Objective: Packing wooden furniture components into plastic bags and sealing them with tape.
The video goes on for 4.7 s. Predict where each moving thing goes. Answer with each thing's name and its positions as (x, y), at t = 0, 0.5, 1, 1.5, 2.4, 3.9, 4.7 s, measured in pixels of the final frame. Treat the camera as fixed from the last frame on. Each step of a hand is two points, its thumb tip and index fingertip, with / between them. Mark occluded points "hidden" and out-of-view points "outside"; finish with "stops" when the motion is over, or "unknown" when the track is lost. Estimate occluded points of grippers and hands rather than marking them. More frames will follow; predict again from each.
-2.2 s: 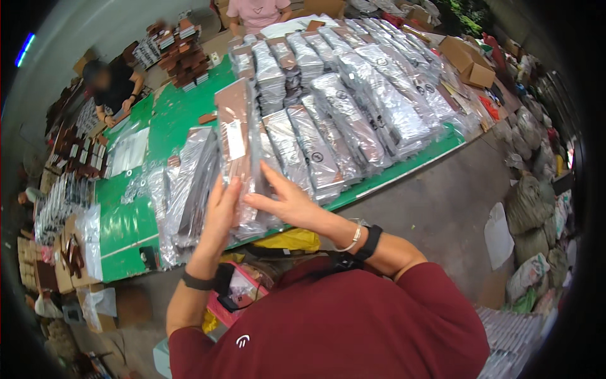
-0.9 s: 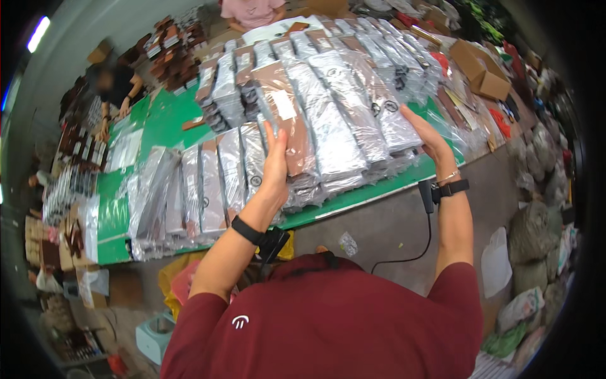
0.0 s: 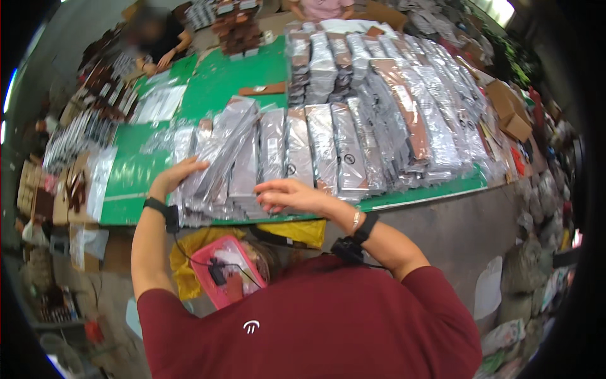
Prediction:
bundle of bagged wooden parts, grey top: (224, 150) (229, 146) (240, 149) (294, 218) (351, 144) (364, 136) (364, 136)
left hand: (207, 164)/(195, 161) (221, 163)/(219, 166) (232, 175)/(219, 151) (252, 209)/(286, 221) (348, 132)/(327, 119) outside unknown
right hand: (265, 196)/(256, 192) (221, 173)/(232, 167) (241, 178)/(234, 170) (344, 198)/(301, 206) (428, 206)/(421, 208) (399, 223)/(391, 223) (267, 320)/(265, 317)

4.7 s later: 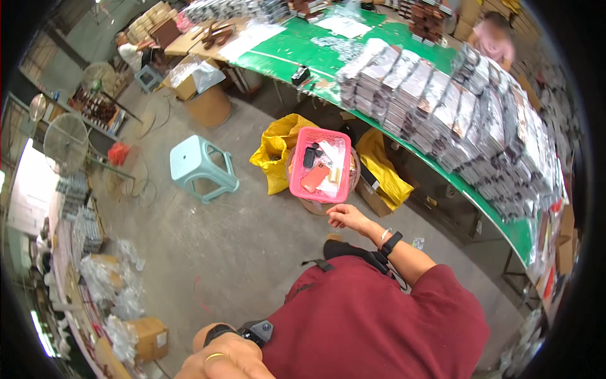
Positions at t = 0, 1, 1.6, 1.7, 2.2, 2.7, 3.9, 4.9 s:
light blue plastic stool: (201, 167) (201, 167) (201, 167) (201, 167) (201, 167) (201, 167) (213, 143) hidden
left hand: outside (79, 111)/(80, 118) (106, 68)/(111, 59) (115, 52)/(122, 44) (150, 18)/(153, 14) (204, 85)/(217, 87) (183, 112)/(182, 118) (181, 156)/(186, 161)
right hand: (331, 215)/(327, 214) (281, 176)/(282, 178) (276, 213)/(276, 215) (267, 209)/(268, 212) (209, 178)/(214, 183) (172, 170)/(178, 173) (243, 160)/(238, 166) (286, 186)/(288, 189)

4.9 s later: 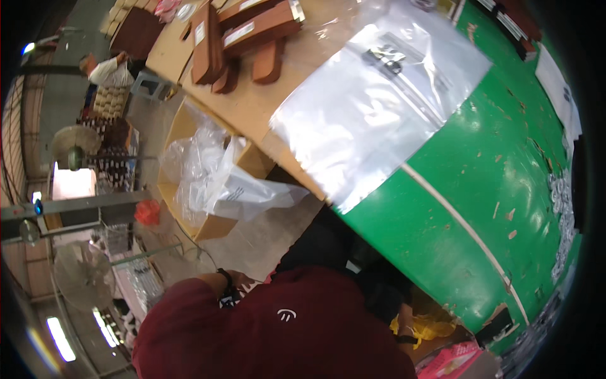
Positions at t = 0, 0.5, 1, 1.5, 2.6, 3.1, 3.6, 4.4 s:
small frosted plastic bag: (251, 192) (251, 192) (199, 181) (321, 190) (432, 242) (429, 235) (451, 201) (454, 202)
left hand: (248, 286)/(255, 283) (238, 199)/(245, 193) (182, 166)/(187, 157) (292, 165)/(300, 145) (408, 231)/(441, 207) (450, 179)/(455, 172) (405, 204)/(437, 189) (301, 98)/(303, 82)
right hand: (395, 313)/(396, 310) (325, 225)/(320, 207) (262, 201)/(262, 172) (356, 198)/(359, 178) (441, 231)/(462, 211) (421, 234)/(445, 209) (436, 181)/(466, 162) (457, 198)/(477, 173)

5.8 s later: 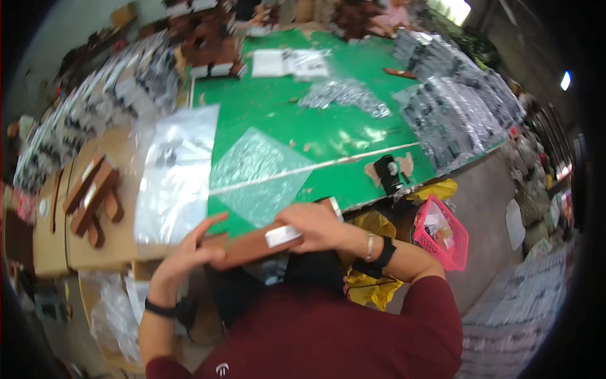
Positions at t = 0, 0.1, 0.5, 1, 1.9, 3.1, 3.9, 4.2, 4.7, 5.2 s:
small frosted plastic bag: (259, 176) (259, 176) (257, 190) (258, 151) (260, 166) (284, 186) stops
brown wooden leg with white label: (275, 239) (284, 221) (262, 161) (257, 170) (277, 139) (278, 166) (284, 169) stops
brown wooden leg: (276, 252) (283, 235) (261, 175) (257, 186) stops
large clear plastic bag with warning print: (176, 175) (176, 175) (176, 175) (176, 175) (176, 175) (176, 175) (175, 185) (153, 144) (157, 166) (179, 175)
left hand: (226, 258)/(223, 215) (223, 222)/(220, 192) (272, 240)/(274, 215) (268, 222)/(264, 220) (243, 164)/(232, 146) (176, 248)/(176, 242) (164, 252)/(162, 244) (183, 230)/(173, 213) (162, 190)/(162, 175) (189, 202)/(191, 193)
right hand: (291, 245)/(278, 221) (307, 230)/(300, 208) (280, 180)/(280, 151) (279, 189)/(274, 161) (289, 178)/(294, 143) (300, 187)/(293, 152) (176, 193)/(180, 196) (150, 115)/(148, 119) (175, 187)/(178, 184) (204, 229)/(201, 217)

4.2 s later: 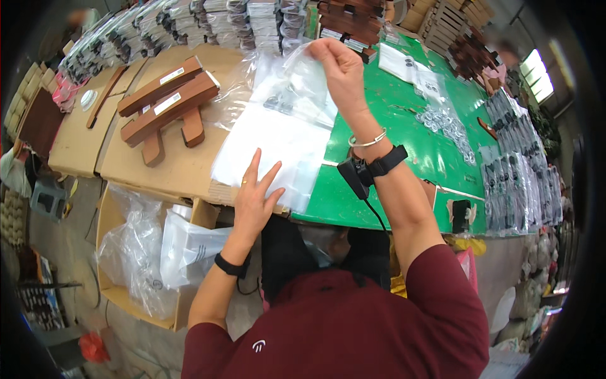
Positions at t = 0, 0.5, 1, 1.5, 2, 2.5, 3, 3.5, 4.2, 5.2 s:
small frosted plastic bag: (391, 188) (391, 188) (391, 188) (380, 187) (360, 173) (386, 221) (356, 246) (343, 188) (354, 207) (344, 218)
brown wooden leg with white label: (427, 192) (427, 192) (427, 192) (390, 169) (386, 196) (405, 245) (396, 245) (380, 203) (390, 208) (379, 206)
brown wooden leg: (390, 183) (390, 183) (390, 183) (380, 177) (385, 184) (403, 232) hidden hidden hidden hidden
large clear plastic bag with warning print: (295, 85) (291, 111) (316, 132) (323, 147) (323, 150) (343, 146) (376, 157) (400, 175) (377, 184) (381, 191)
left hand: (276, 187)/(275, 166) (277, 136)/(286, 121) (307, 164)/(313, 155) (281, 180)/(291, 165) (295, 200)/(304, 185) (349, 177)/(352, 169) (378, 195)/(386, 183) (389, 232)/(401, 225) (342, 149)/(344, 142) (382, 172)/(363, 142)
right hand: (311, 55)/(303, 57) (300, 142)/(302, 140) (307, 197)/(311, 184) (394, 184)/(400, 173) (375, 202)/(390, 175) (397, 266)/(394, 237) (379, 244)/(369, 235) (370, 207)/(358, 199) (378, 223)/(371, 203) (356, 221)/(356, 205)

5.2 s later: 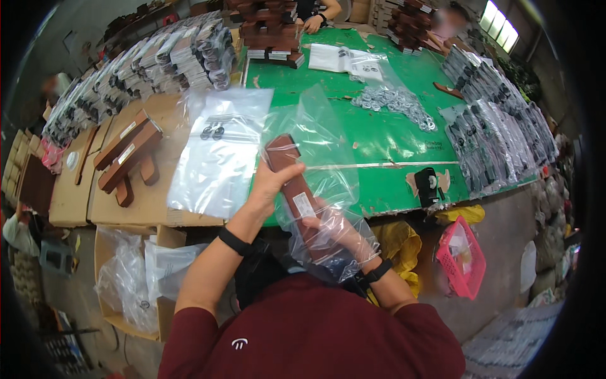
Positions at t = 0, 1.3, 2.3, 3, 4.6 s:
small frosted plastic bag: (289, 220) (282, 190) (285, 195) hidden hidden
brown wooden leg with white label: (300, 199) (254, 189) (283, 208) (297, 190) (286, 197)
brown wooden leg: hidden (263, 182) (284, 199) hidden hidden
large clear plastic bag with warning print: (312, 185) (290, 178) (291, 179) (308, 172) (322, 168)
left hand: (302, 167)/(284, 144) (237, 157)/(241, 150) (219, 194)/(213, 174) (239, 181)/(238, 196) (353, 199)/(354, 163)
right hand: (302, 220)/(304, 205) (345, 256)/(331, 227) (335, 168)/(336, 169) (348, 175)/(344, 162) (387, 117)/(386, 120)

